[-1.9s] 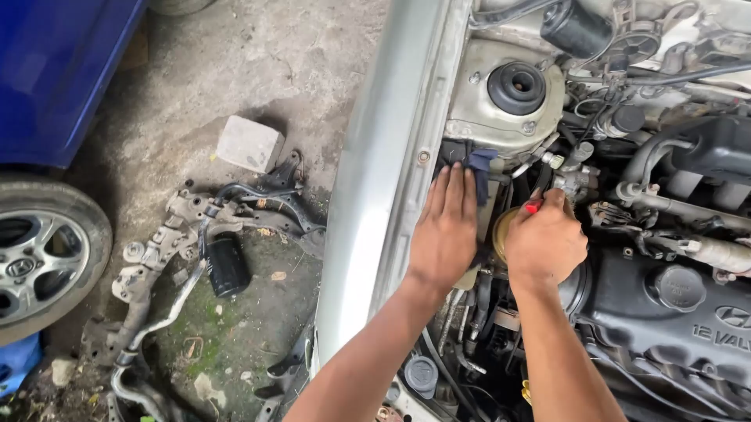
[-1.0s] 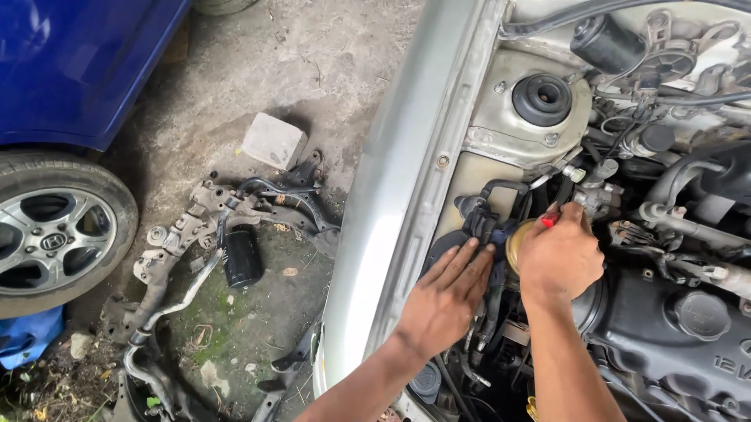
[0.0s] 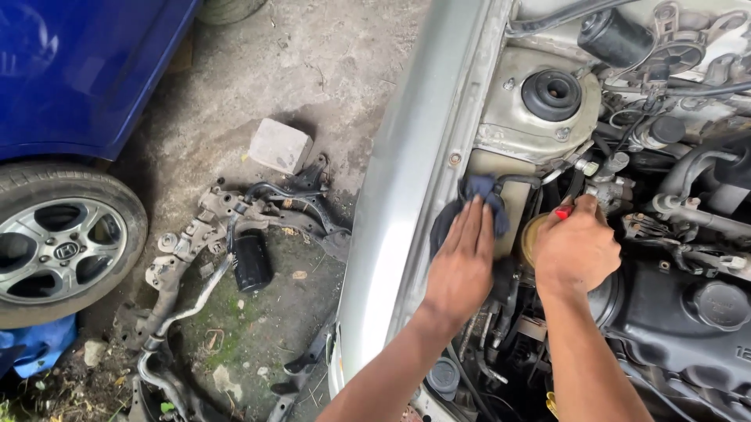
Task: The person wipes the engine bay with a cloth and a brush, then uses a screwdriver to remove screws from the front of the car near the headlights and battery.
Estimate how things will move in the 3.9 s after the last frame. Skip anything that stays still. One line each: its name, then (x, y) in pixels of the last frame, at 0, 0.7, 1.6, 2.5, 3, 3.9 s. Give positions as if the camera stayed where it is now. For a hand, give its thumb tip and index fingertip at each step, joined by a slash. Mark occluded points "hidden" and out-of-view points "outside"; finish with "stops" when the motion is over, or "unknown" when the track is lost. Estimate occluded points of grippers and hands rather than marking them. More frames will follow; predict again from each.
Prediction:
dark blue-grey cloth: (472, 209) (484, 200) (488, 171) (509, 173) (504, 183) (483, 214)
left hand: (474, 245)/(486, 209) (501, 243)/(523, 214) (522, 182)/(538, 160) (506, 202)/(515, 166) (501, 224)/(511, 189) (480, 262)/(495, 222)

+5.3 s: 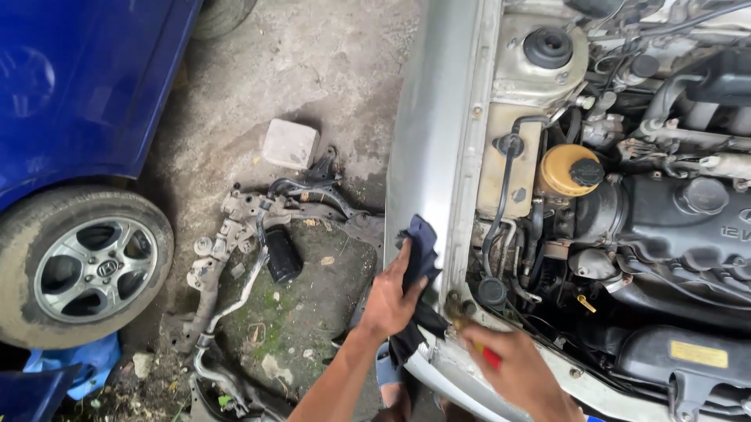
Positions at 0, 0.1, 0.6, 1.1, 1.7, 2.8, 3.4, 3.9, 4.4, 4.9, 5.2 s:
dark blue-grey cloth: (418, 275) (418, 278) (471, 264) (487, 289) (486, 197) (479, 237) (488, 207) (492, 226) (492, 249) (615, 307) (738, 370)
yellow paintbrush with red tip: (472, 333) (482, 332) (482, 358) (524, 388) (508, 376) (540, 294) (535, 272) (550, 278) (561, 311) (605, 384) (670, 393)
left hand: (424, 277)/(406, 235) (429, 286)/(396, 242) (447, 284)/(462, 257) (475, 302)/(490, 263) (489, 187)/(481, 154) (491, 234)/(491, 196) (485, 194)/(488, 159) (489, 217)/(494, 181) (480, 247)/(492, 212) (583, 319)/(583, 303) (738, 363)/(724, 366)
right hand: (465, 345)/(459, 344) (478, 339)/(471, 323) (474, 353)/(466, 360) (528, 378)/(528, 380) (523, 374)/(511, 375) (554, 288)/(543, 285) (543, 266)/(532, 267) (557, 269)/(546, 269) (577, 306)/(561, 301) (600, 393)/(623, 353) outside/(719, 404)

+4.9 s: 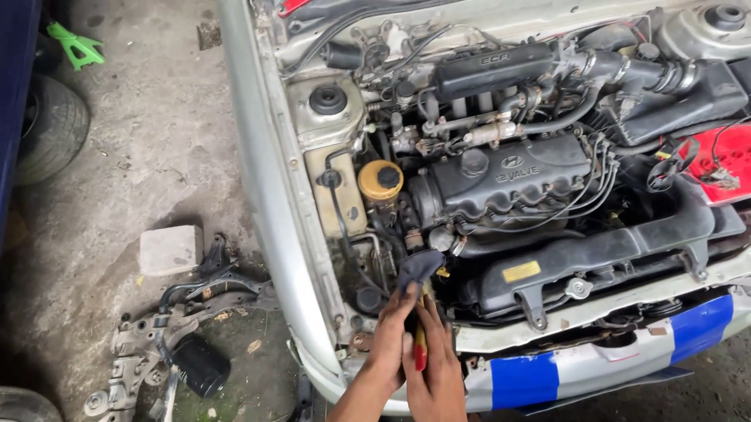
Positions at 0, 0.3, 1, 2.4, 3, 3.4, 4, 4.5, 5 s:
dark blue-grey cloth: (417, 271) (494, 279) (574, 251) outside outside outside stops
yellow paintbrush with red tip: (420, 332) (474, 315) (580, 220) outside outside stops
left hand: (395, 291)/(399, 278) (493, 271)/(496, 276) (574, 186)/(599, 222) (589, 94)/(562, 84) (583, 97)/(555, 101) (582, 98)/(555, 105) (596, 55)/(573, 39) (588, 15)/(566, 6) (592, 12)/outside
right hand: (407, 340)/(418, 302) (489, 345)/(494, 305) (598, 256)/(613, 244) outside outside outside outside outside outside

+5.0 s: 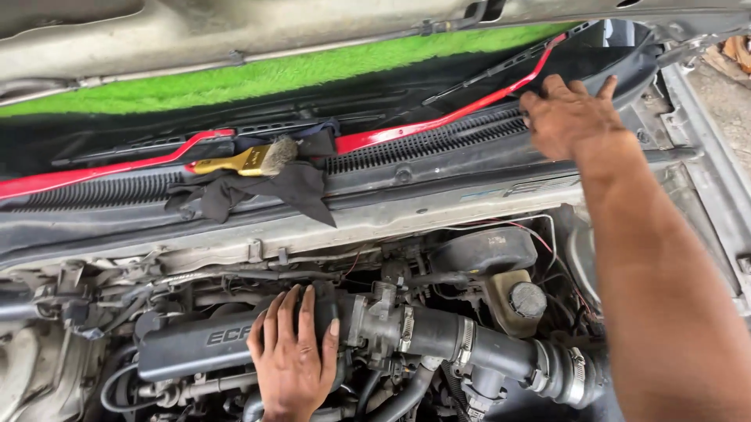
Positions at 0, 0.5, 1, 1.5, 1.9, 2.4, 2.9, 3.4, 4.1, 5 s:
green-handled screwdriver: (512, 147) (484, 191) outside outside outside outside outside outside outside outside
left hand: (335, 325)/(311, 289) (325, 334)/(301, 301) outside outside outside outside outside outside outside outside
right hand: (542, 128)/(526, 111) (476, 195)/(456, 191) outside outside outside outside outside outside outside outside

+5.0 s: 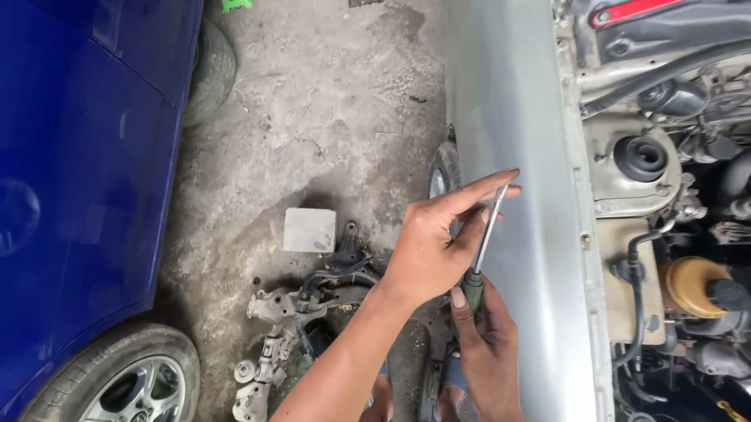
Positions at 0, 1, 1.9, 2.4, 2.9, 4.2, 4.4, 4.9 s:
green-handled screwdriver: (479, 266) (493, 215) (578, 186) (589, 177) (640, 27) outside outside outside
left hand: (481, 214)/(512, 177) (502, 143)/(545, 97) (589, 93)/(634, 44) (545, 109)/(550, 91) (566, 42)/(575, 26) (579, 11)/(585, 3) (579, 10)/(585, 2) (574, 24)/(580, 19)
right hand: (457, 296)/(455, 271) (462, 241)/(464, 231) (541, 243)/(560, 220) (606, 222)/(623, 211) outside outside outside outside

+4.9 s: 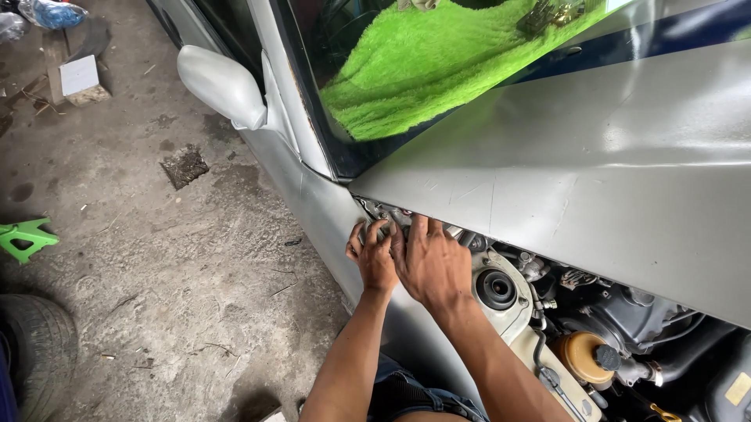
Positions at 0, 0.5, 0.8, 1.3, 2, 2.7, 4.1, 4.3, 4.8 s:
green-handled screwdriver: (398, 236) (413, 234) (417, 239) (419, 237) (421, 238) (421, 235) (419, 237) (416, 237) (421, 239)
right hand: (395, 235)/(416, 225) (418, 233)/(434, 230) (430, 240)/(444, 238) (426, 238)/(444, 237) (429, 239)/(445, 235) (432, 238)/(445, 232) (426, 244)/(442, 230) (424, 237)/(445, 233) (432, 227)/(447, 254)

